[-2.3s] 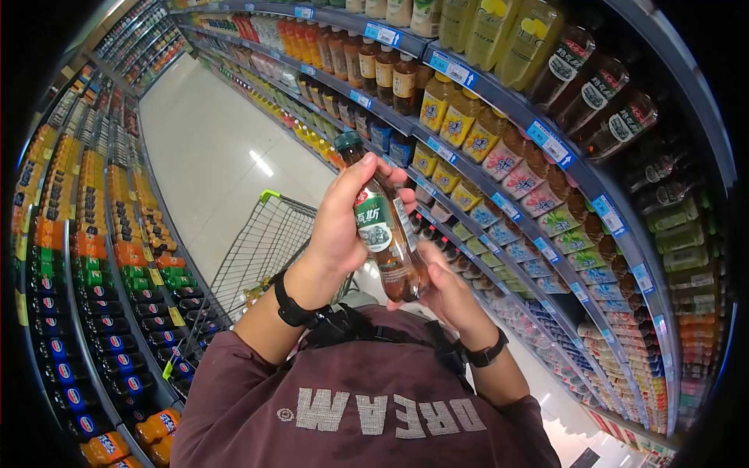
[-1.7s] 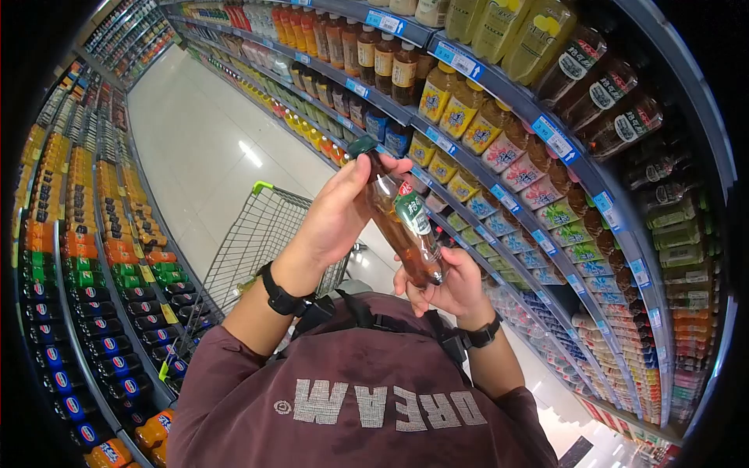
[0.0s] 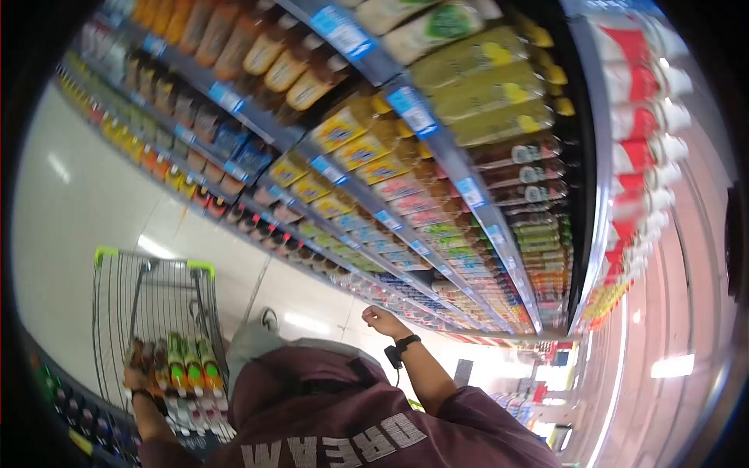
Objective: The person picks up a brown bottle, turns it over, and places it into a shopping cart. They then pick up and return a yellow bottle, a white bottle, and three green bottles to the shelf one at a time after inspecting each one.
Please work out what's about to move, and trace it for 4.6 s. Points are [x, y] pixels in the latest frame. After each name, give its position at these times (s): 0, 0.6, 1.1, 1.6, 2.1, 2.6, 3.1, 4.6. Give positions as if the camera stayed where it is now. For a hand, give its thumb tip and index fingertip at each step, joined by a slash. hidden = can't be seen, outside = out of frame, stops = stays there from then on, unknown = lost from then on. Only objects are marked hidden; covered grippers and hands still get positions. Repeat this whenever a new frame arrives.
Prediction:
brown kvass bottle with green cap: [532, 194] [532, 194] [532, 194] [532, 194] [532, 194] [543, 242] [463, 324] [468, 337]
left hand: [144, 359]/[139, 365] [203, 321]/[198, 315] [209, 296]/[204, 281] [178, 276]/[180, 277] [179, 316]/[174, 302] [231, 305]/[218, 287] [505, 329]/[482, 272] [491, 341]/[476, 282]
right hand: [365, 315]/[363, 314] [395, 271]/[394, 269] [368, 373]/[366, 378] [425, 293]/[421, 292] [525, 207]/[545, 207] [534, 267]/[550, 246] [474, 313]/[445, 331] [496, 347]/[442, 358]

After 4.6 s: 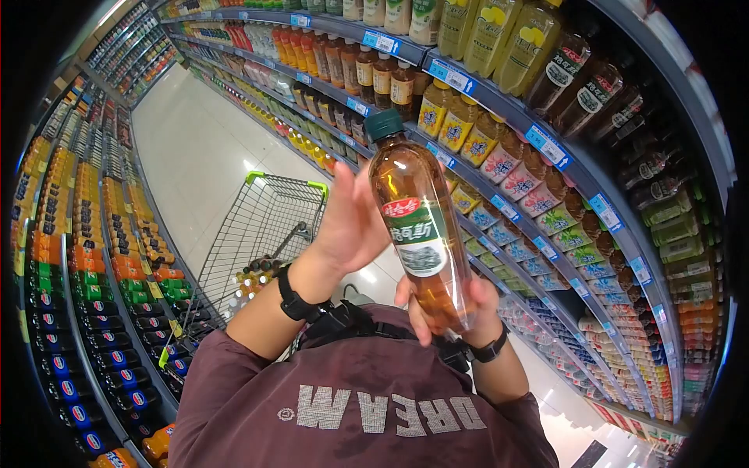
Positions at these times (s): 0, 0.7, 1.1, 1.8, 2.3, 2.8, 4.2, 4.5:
brown kvass bottle with green cap: [419, 228] [411, 205] [396, 215] [392, 225] [283, 238] [302, 263] hidden hidden
left hand: [335, 157]/[419, 156] [348, 143]/[404, 150] [352, 149]/[408, 162] [363, 204]/[379, 198] [256, 237]/[271, 242] [303, 269]/[304, 257] [283, 257]/[280, 242] [299, 241]/[299, 220]
right hand: [481, 276]/[404, 261] [448, 260]/[418, 231] [454, 273]/[396, 265] [409, 269]/[418, 219] [366, 250]/[361, 214] [463, 351]/[470, 349] [519, 137]/[513, 125] [573, 105]/[614, 110]

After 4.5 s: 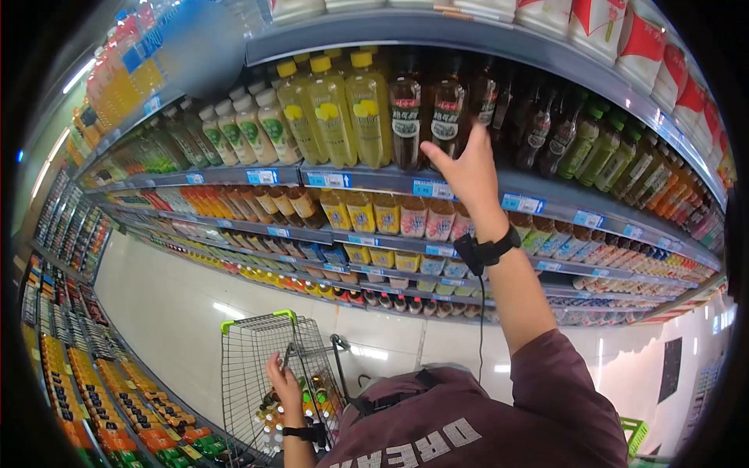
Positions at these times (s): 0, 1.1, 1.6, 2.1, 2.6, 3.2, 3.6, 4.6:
brown kvass bottle with green cap: [445, 115] [362, 305] [350, 320] [365, 324] [364, 323] [359, 325] [293, 347] hidden
left hand: [287, 371]/[278, 355] [332, 297]/[333, 268] [301, 303]/[315, 281] [300, 303]/[331, 281] [290, 301]/[324, 284] [298, 293]/[321, 290] [253, 342]/[261, 342] [311, 393]/[306, 382]
right hand: [428, 148]/[469, 118] [395, 346]/[396, 309] [393, 350]/[370, 333] [415, 342]/[366, 366] [411, 362]/[373, 355] [388, 350]/[376, 325] [373, 329]/[370, 321] [491, 294]/[485, 298]

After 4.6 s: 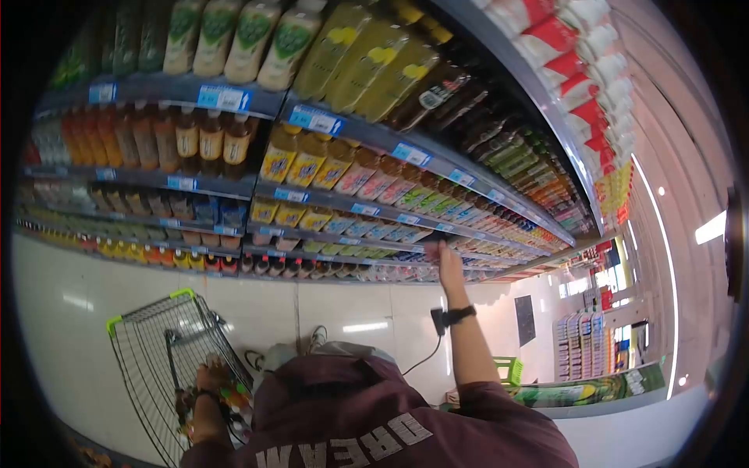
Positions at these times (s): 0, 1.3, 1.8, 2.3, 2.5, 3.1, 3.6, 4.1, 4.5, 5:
brown kvass bottle with green cap: [431, 97] [298, 280] [293, 286] [340, 306] [369, 299] [391, 300] [307, 336] [157, 386] [155, 361] hidden
left hand: [225, 384]/[214, 374] [246, 325]/[228, 295] [291, 265]/[265, 255] [332, 287]/[313, 274] [343, 288]/[338, 265] [374, 278]/[363, 265] [274, 349]/[276, 345] [141, 399]/[144, 390] [146, 352]/[143, 351] [166, 358]/[163, 353]
right hand: [442, 245]/[429, 249] [322, 311]/[309, 274] [329, 313]/[306, 282] [365, 291]/[342, 296] [393, 306]/[362, 290] [413, 312]/[382, 300] [346, 291]/[333, 270] [364, 315]/[365, 317] [389, 343]/[392, 346] [384, 241]/[386, 238]

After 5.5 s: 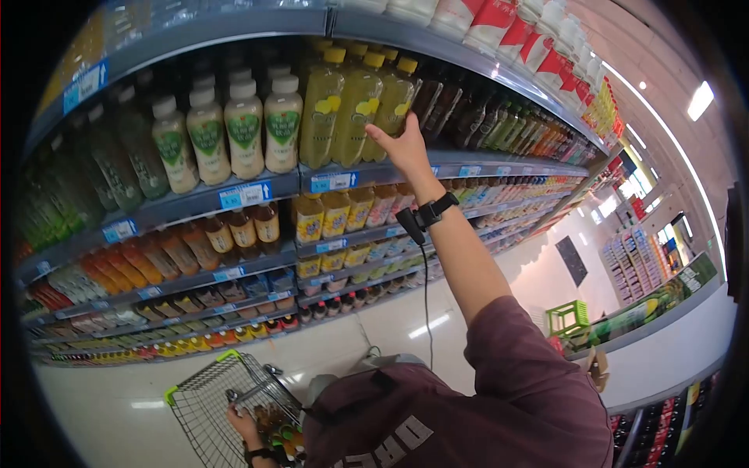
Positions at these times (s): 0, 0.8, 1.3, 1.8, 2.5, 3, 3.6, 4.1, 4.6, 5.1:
yellow lemon drink bottle: [392, 111] [340, 336] [347, 350] [384, 366] [250, 439] [238, 444] hidden hidden hidden hidden
yellow lemon drink bottle: [358, 111] [358, 111] [358, 111] [358, 111] [358, 111] [358, 111] [362, 108] [401, 155] [285, 312] [265, 352]
left hand: [244, 410]/[234, 403] [266, 342]/[297, 307] [288, 342]/[304, 333] [354, 409]/[348, 365] [236, 429]/[234, 440] [237, 438]/[231, 436] [244, 433]/[240, 433] [243, 398]/[233, 394] [235, 361]/[234, 347] [234, 340]/[232, 332]
right hand: [370, 126]/[400, 105] [349, 314]/[323, 338] [381, 313]/[360, 324] [393, 323]/[400, 362] [440, 331]/[439, 331] [441, 339]/[439, 343] [351, 131]/[371, 110] [369, 182]/[402, 151] [291, 318]/[286, 301] [302, 374]/[291, 342]

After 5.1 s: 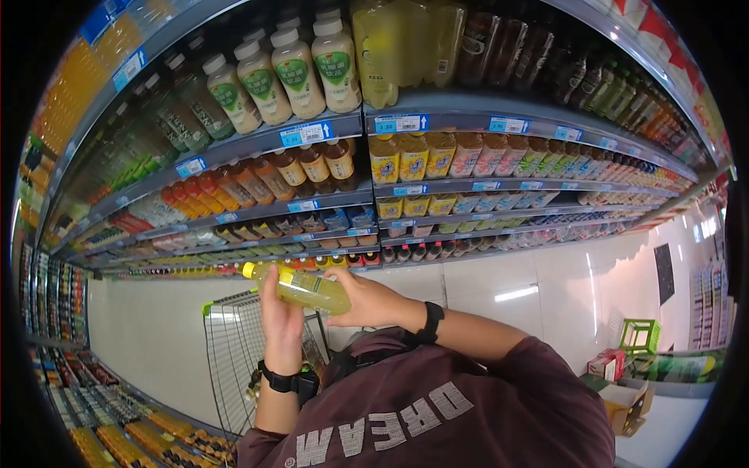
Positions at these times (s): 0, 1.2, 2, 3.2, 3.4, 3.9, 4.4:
yellow lemon drink bottle: [300, 287] [373, 341] [232, 360] hidden hidden hidden hidden
yellow lemon drink bottle: [377, 53] [377, 53] [377, 53] [377, 53] [377, 53] [385, 44] [360, 252]
left hand: [272, 270]/[275, 262] [350, 361]/[335, 333] [222, 361]/[225, 368] [257, 359]/[251, 352] [259, 341]/[252, 330] [269, 331]/[263, 322] [317, 284]/[315, 250]
right hand: [328, 315]/[329, 281] [410, 312]/[397, 340] [408, 309]/[412, 298] [427, 253]/[433, 244] [429, 157]/[441, 145] [356, 75]/[395, 48] [388, 260]/[358, 247]

